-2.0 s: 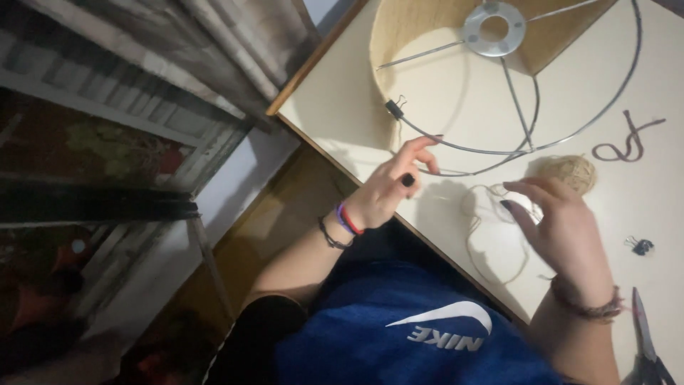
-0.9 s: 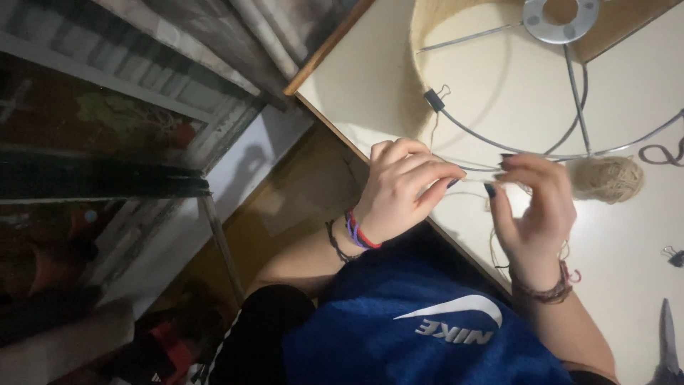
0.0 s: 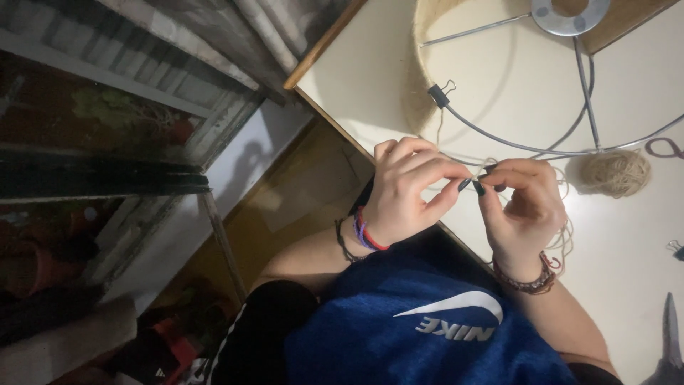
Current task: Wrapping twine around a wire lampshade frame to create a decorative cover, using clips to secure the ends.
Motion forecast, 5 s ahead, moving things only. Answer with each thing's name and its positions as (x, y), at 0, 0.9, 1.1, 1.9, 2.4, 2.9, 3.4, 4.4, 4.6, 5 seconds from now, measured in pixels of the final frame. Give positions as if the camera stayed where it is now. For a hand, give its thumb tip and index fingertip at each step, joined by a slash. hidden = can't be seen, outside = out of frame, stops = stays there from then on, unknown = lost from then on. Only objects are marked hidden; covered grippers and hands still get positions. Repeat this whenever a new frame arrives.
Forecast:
loose twine strand: (473, 179) (476, 175) (475, 172) (473, 171) (466, 169) (461, 164) (467, 167) (468, 171) (466, 172) (464, 183)
left hand: (458, 177)/(467, 177) (465, 176)/(472, 175) (461, 174)/(469, 170) (463, 169)/(466, 172) (458, 169)/(462, 168) (448, 163)/(452, 162) (464, 169)/(462, 167) (461, 171)/(461, 174) (461, 173)/(461, 176) (457, 178)/(462, 179)
right hand: (484, 177)/(488, 183) (485, 174)/(486, 176) (482, 173)/(484, 176) (479, 170)/(481, 175) (472, 170)/(472, 176) (466, 168)/(470, 165) (475, 170)/(472, 171) (473, 175)/(471, 179) (468, 176)/(470, 182) (470, 186)/(466, 189)

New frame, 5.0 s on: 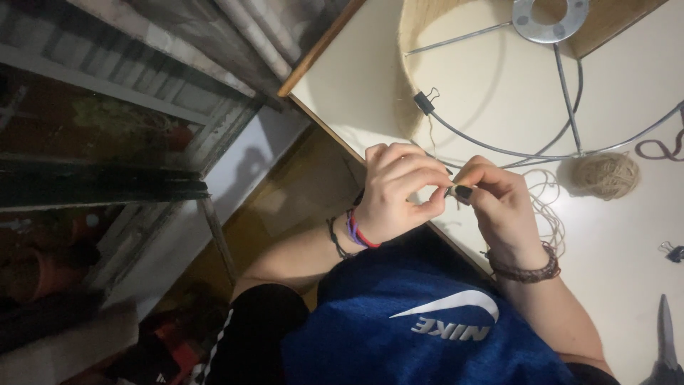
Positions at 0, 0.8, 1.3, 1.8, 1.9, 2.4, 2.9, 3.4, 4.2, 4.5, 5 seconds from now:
loose twine strand: (452, 187) (468, 203) (471, 203) (475, 203) (476, 202) (474, 199) (471, 198) (465, 195) stops
left hand: (443, 183)/(448, 183) (456, 191)/(453, 199) (459, 191)/(459, 196) (467, 186)/(464, 196) (464, 186)/(463, 195) (461, 194)/(464, 195) (461, 184)/(464, 193) (450, 187)/(456, 189) stops
right hand: (459, 190)/(455, 193) (474, 194)/(496, 201) (489, 190)/(521, 216) (490, 193)/(527, 221) (489, 193)/(526, 221) (493, 191)/(519, 223) (490, 185)/(511, 220) (481, 188)/(497, 221) (476, 191)/(499, 221) (475, 192)/(492, 218) (474, 186)/(493, 214)

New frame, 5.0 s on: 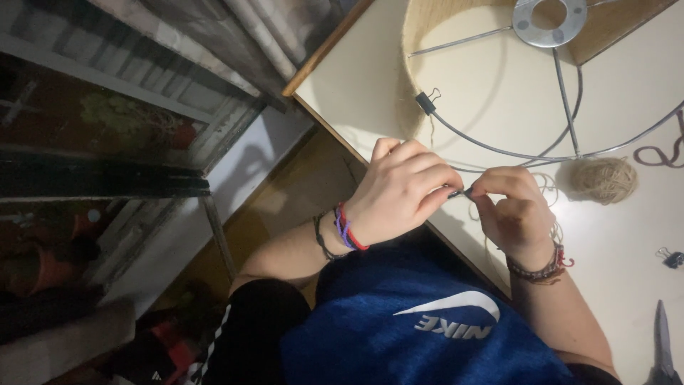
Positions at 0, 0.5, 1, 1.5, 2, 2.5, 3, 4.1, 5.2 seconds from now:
left hand: (454, 188)/(456, 185) (455, 190)/(456, 189) (447, 191)/(456, 186) (446, 184)/(452, 182) (446, 184)/(454, 178) (451, 187)/(455, 184) (463, 188)/(464, 187) (465, 196)/(468, 174) (454, 180)/(453, 180)
right hand: (475, 186)/(493, 214) (477, 184)/(495, 216) (475, 185)/(493, 216) (471, 185)/(488, 215) (473, 185)/(489, 215) (474, 187)/(494, 218) (468, 188)/(472, 184) (471, 184)/(473, 184) (462, 185)/(463, 185)

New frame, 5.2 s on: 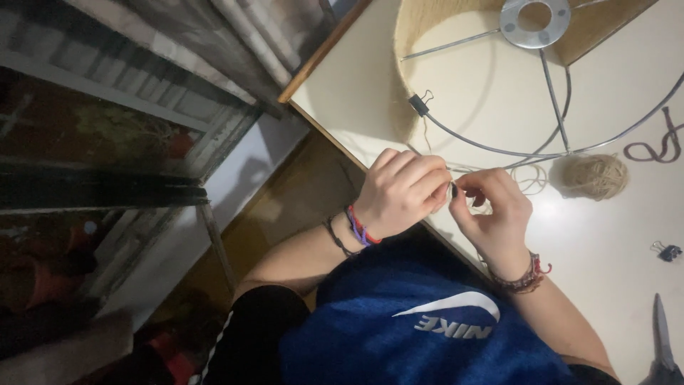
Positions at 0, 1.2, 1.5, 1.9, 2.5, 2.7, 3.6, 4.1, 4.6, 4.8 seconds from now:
loose twine strand: (451, 185) (439, 183) (438, 180) (438, 180) (439, 178) (445, 176) (440, 186) (450, 191) (446, 189) (439, 193)
left hand: (449, 179)/(447, 179) (426, 186)/(424, 192) (425, 182)/(427, 179) (420, 181)/(423, 179) (424, 177)/(428, 174) (424, 177)/(429, 174) (431, 191)/(430, 194) (438, 191)/(439, 193) (430, 183)/(431, 175) (426, 190)/(422, 174)
right hand: (457, 184)/(458, 185) (450, 185)/(445, 192) (448, 182)/(446, 180) (450, 179)/(450, 181) (446, 180)/(450, 179) (459, 176)/(467, 172) (446, 183)/(447, 183) (460, 186)/(458, 188) (455, 192)/(456, 188) (445, 202)/(449, 201)

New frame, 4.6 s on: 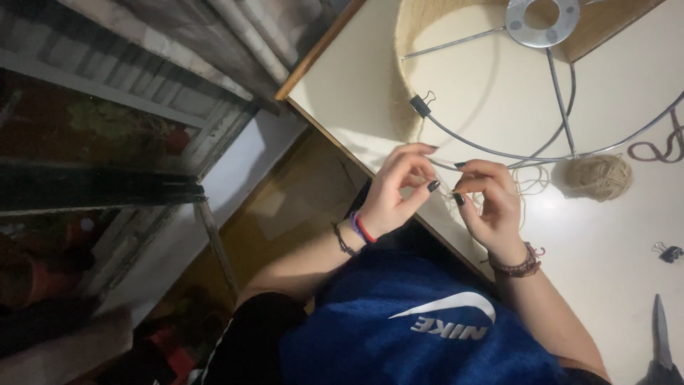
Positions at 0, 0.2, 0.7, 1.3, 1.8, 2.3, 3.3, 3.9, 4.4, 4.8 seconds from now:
wire lampshade frame: (535, 73) (535, 73) (535, 73) (535, 73) (535, 73) (535, 73) (538, 87) stops
loose twine strand: (448, 190) (441, 194) (435, 181) (441, 179) (447, 180) (441, 183) (449, 180) (448, 182) (450, 184) (452, 190)
left hand: (432, 184)/(434, 176) (428, 191)/(424, 174) (414, 166)/(426, 176) (423, 170)/(443, 166) (440, 189)/(437, 182) (423, 171)/(431, 183) (447, 192)/(449, 167) (441, 186)/(447, 159) (441, 193)/(448, 163) (428, 191)/(430, 174)
right hand: (457, 193)/(458, 189) (446, 204)/(451, 202) (449, 186)/(444, 188) (454, 185)/(452, 188) (450, 185)/(447, 188) (451, 184)/(446, 185) (463, 186)/(457, 182) (463, 184)/(457, 181) (461, 183)/(455, 183) (465, 191)/(460, 193)

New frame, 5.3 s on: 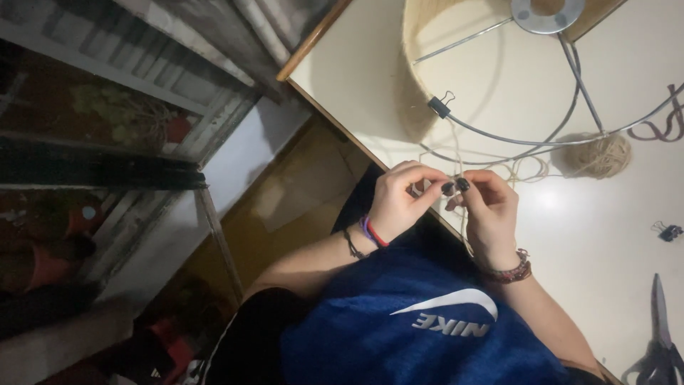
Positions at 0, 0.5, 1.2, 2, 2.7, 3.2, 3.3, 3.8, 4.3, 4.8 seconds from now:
ball of twine: (597, 155) (597, 155) (597, 155) (564, 183) (459, 164) (426, 187) (424, 191) (482, 189) (493, 171) (510, 141)
wire lampshade frame: (542, 62) (542, 62) (542, 62) (542, 62) (542, 62) (542, 62) (542, 62) (542, 62) (533, 39) outside
loose twine strand: (454, 181) (440, 174) (455, 190) (464, 186) (458, 194) (429, 147) (424, 148) (436, 182) (453, 154) (420, 99)
left hand: (443, 183)/(447, 179) (416, 163)/(419, 162) (414, 169)/(419, 169) (437, 180)/(448, 177) (459, 191)/(474, 141) (435, 215)/(418, 174) (435, 215)/(422, 182) (429, 198)/(443, 147) (468, 115)/(470, 105) (475, 150)/(480, 103)
right hand: (460, 181)/(461, 180) (465, 202)/(465, 192) (557, 171)/(554, 165) (540, 189)/(595, 155) (438, 183)/(472, 125) (486, 187)/(475, 169) (488, 203)/(474, 192) (471, 202)/(486, 151) (492, 195)/(497, 126) (496, 180)/(520, 98)

